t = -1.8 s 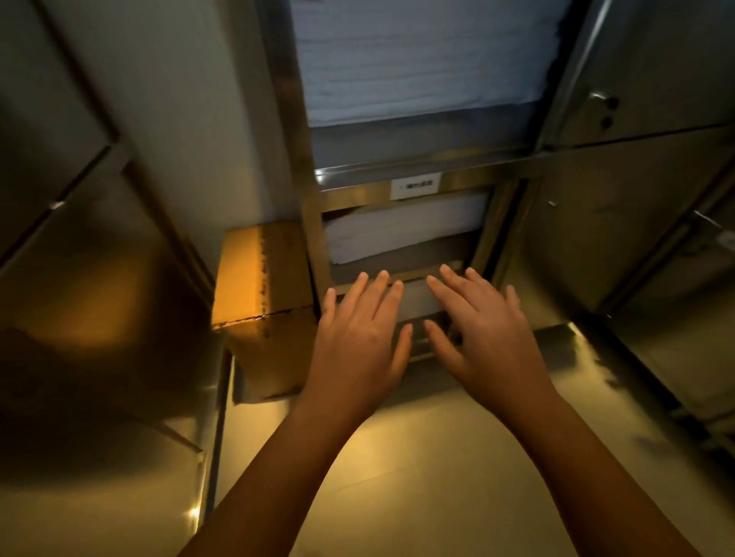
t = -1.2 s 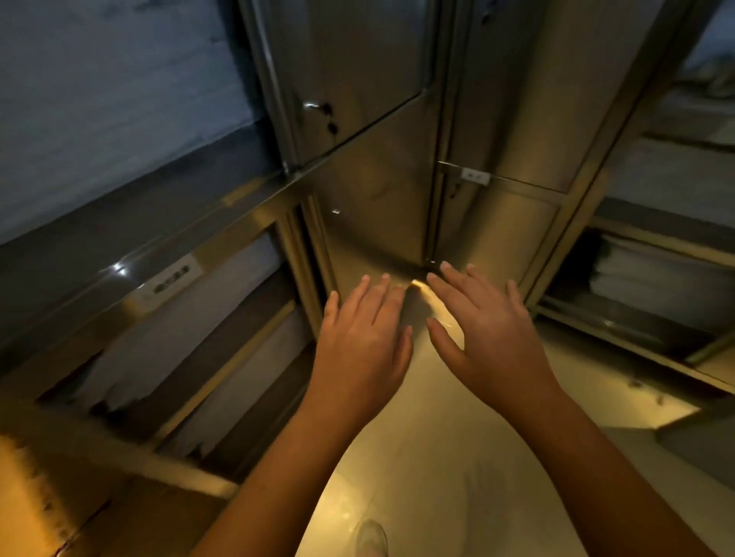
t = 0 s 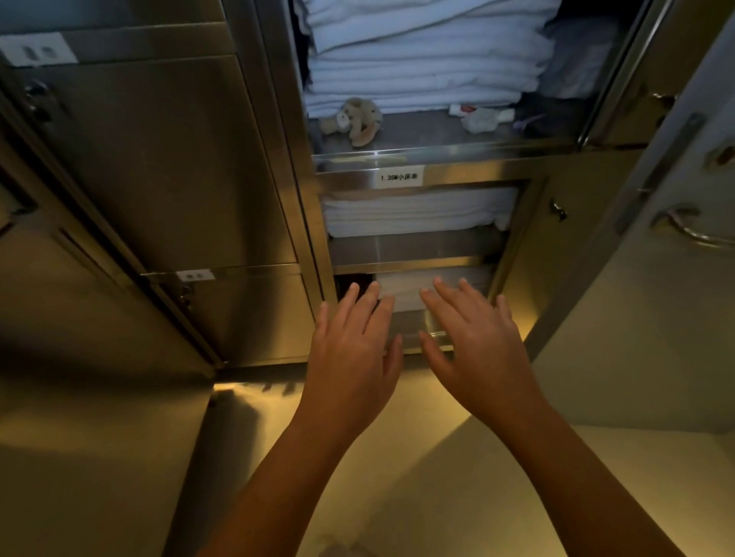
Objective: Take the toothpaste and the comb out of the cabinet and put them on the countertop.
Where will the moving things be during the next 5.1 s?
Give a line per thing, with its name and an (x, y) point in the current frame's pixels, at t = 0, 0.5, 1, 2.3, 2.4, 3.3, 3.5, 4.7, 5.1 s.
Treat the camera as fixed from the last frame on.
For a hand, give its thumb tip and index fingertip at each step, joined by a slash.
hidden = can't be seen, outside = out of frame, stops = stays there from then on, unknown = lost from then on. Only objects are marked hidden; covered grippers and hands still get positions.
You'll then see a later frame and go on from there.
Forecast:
white fabric scrunchie: (480, 122) (480, 122) (480, 122) (468, 130) (466, 133) (485, 135) stops
purple hair clip: (526, 122) (526, 122) (526, 122) (526, 122) (526, 122) (529, 116) (519, 117) (512, 135) (508, 147)
left hand: (396, 339)/(387, 295) (386, 214)/(383, 184) (389, 172)/(388, 147) (464, 132)/(463, 120) (466, 130)/(466, 117) (487, 133)/(492, 115) (486, 133)/(491, 116) (482, 133)/(489, 116) (482, 138)/(490, 121)
right hand: (421, 335)/(424, 289) (401, 214)/(407, 185) (402, 180)/(407, 155) (465, 131)/(467, 114) (464, 134)/(464, 113) (498, 129)/(510, 117) (486, 128)/(500, 118) (494, 135)/(501, 120) (498, 156)/(497, 136)

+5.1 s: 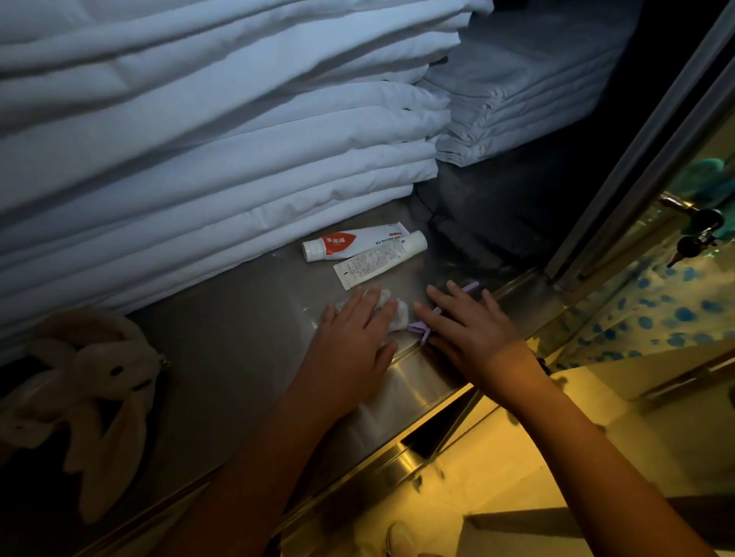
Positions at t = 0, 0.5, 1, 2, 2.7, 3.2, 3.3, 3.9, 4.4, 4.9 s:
white fabric scrunchie: (392, 311) (393, 320) (397, 342) (518, 429) outside hidden hidden hidden hidden hidden
purple hair clip: (440, 311) (440, 317) (440, 325) (590, 460) hidden hidden hidden hidden hidden hidden
left hand: (399, 334)/(398, 286) (406, 342)/(403, 275) (399, 353)/(403, 300) (480, 444)/(527, 407) unknown
right hand: (436, 349)/(419, 307) (430, 344)/(407, 299) (437, 361)/(414, 319) (562, 465)/(559, 413) unknown

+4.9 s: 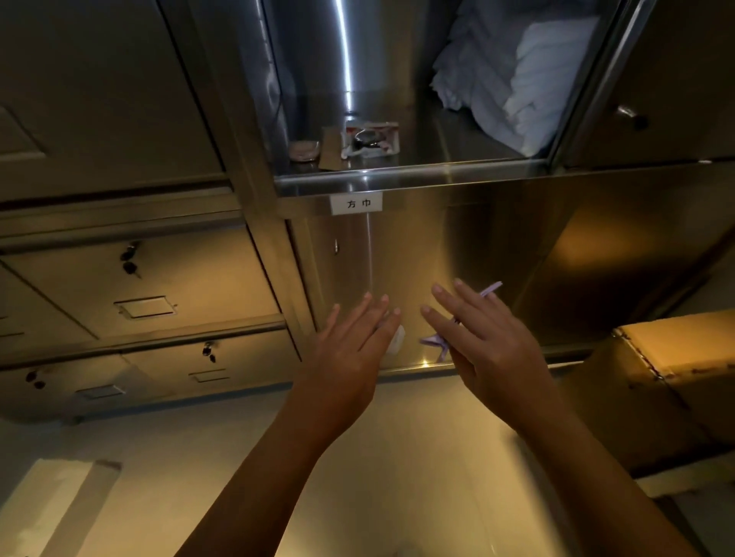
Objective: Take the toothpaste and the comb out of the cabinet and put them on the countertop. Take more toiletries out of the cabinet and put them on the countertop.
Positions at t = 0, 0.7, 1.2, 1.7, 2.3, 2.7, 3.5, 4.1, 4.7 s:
white fabric scrunchie: (394, 339) (406, 208) (417, 153) (421, 134) (418, 130) (409, 134) (409, 134) hidden hidden
purple hair clip: (456, 320) (450, 196) (443, 149) (440, 133) (428, 141) (428, 140) (428, 140) hidden hidden
left hand: (362, 363)/(385, 314) (388, 214)/(404, 192) (403, 163)/(414, 138) (415, 137)/(419, 113) (424, 130)/(413, 116) (423, 123)/(416, 108) (456, 168)/(464, 158) (619, 285)/(643, 271) outside
right hand: (447, 343)/(429, 306) (444, 212)/(434, 186) (434, 157)/(430, 147) (435, 138)/(428, 136) (430, 142)/(417, 134) (433, 141)/(427, 128) (467, 183)/(475, 159) (631, 325)/(674, 294) outside

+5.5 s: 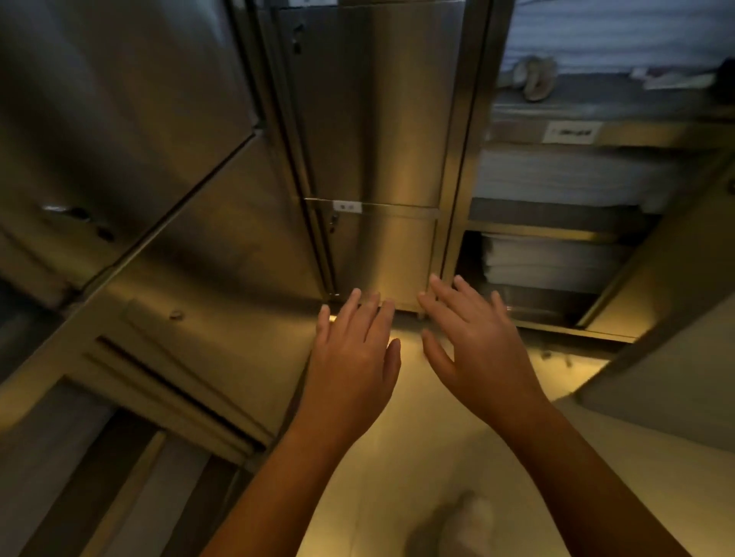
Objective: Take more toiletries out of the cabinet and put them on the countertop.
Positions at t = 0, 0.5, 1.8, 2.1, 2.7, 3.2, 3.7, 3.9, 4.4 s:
red and white toothpaste tube: (657, 74) (657, 74) (657, 74) (657, 74) (674, 69) (667, 78) (650, 83) (636, 86) (605, 90)
left hand: (389, 346)/(383, 307) (567, 214)/(564, 183) (623, 98)/(631, 81) (657, 81)/(662, 68) (667, 75)/(671, 63) (668, 80)/(667, 66) (647, 89)/(646, 73) (636, 92)/(635, 75) (608, 93)/(605, 80)
right hand: (424, 334)/(421, 294) (598, 213)/(600, 180) (642, 108)/(652, 89) (679, 83)/(686, 65) (678, 83)/(678, 69) (675, 83)/(673, 72) (663, 92)/(661, 85) (658, 94)/(658, 86) (652, 95)/(651, 87)

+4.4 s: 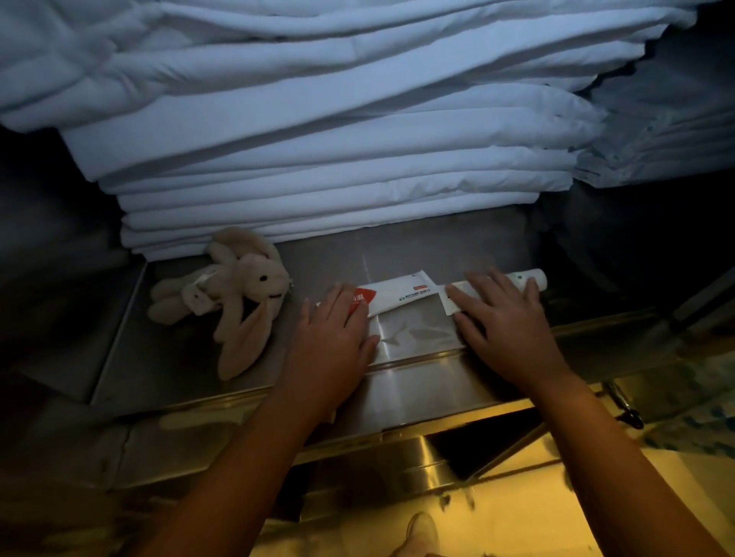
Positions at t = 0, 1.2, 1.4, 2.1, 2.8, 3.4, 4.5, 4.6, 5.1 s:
red and white toothpaste tube: (377, 297) (375, 342) (375, 351) (404, 372) outside hidden hidden hidden hidden
white tube with fine print: (493, 289) (499, 332) (500, 336) (566, 380) outside hidden hidden hidden hidden
left hand: (378, 327)/(369, 286) (399, 356)/(399, 302) (387, 374)/(400, 314) (400, 412)/(427, 357) outside unknown
right hand: (456, 311)/(449, 283) (479, 370)/(465, 312) (494, 389)/(473, 326) (533, 401)/(533, 352) outside unknown

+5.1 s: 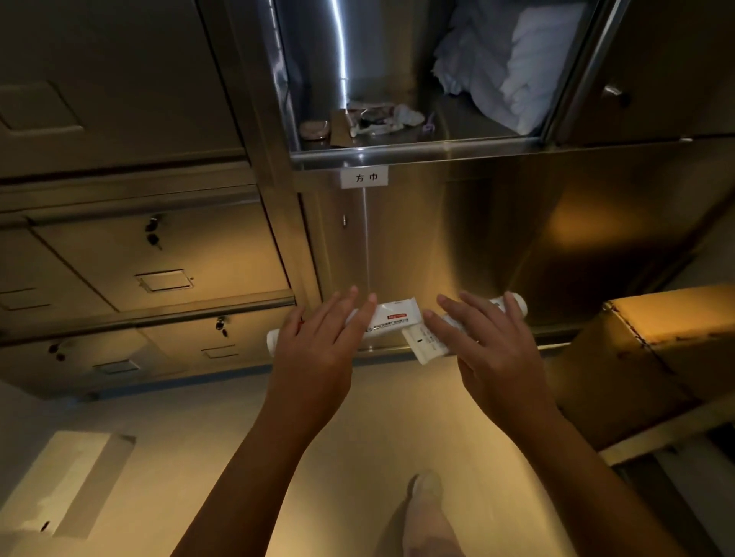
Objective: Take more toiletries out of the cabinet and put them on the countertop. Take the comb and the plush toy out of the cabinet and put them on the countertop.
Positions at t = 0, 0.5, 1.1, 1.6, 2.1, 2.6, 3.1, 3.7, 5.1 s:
red and white toothpaste tube: (347, 326) (417, 199) (388, 136) (369, 106) (363, 107) (360, 105) (361, 92) (358, 97) hidden
white tube with fine print: (465, 327) (496, 205) (453, 147) (416, 107) (398, 96) (397, 101) (397, 94) (396, 95) hidden
left hand: (344, 345)/(361, 298) (414, 223)/(423, 184) (389, 151)/(395, 126) (373, 119)/(374, 98) (368, 121)/(369, 84) (370, 110)/(367, 91) (374, 105)/(374, 84) (414, 115)/(420, 101) outside
right hand: (447, 350)/(435, 308) (482, 233)/(474, 198) (446, 165)/(437, 141) (406, 119)/(401, 108) (390, 107)/(384, 106) (391, 117)/(381, 104) (387, 110)/(384, 101) (432, 124)/(433, 106) outside

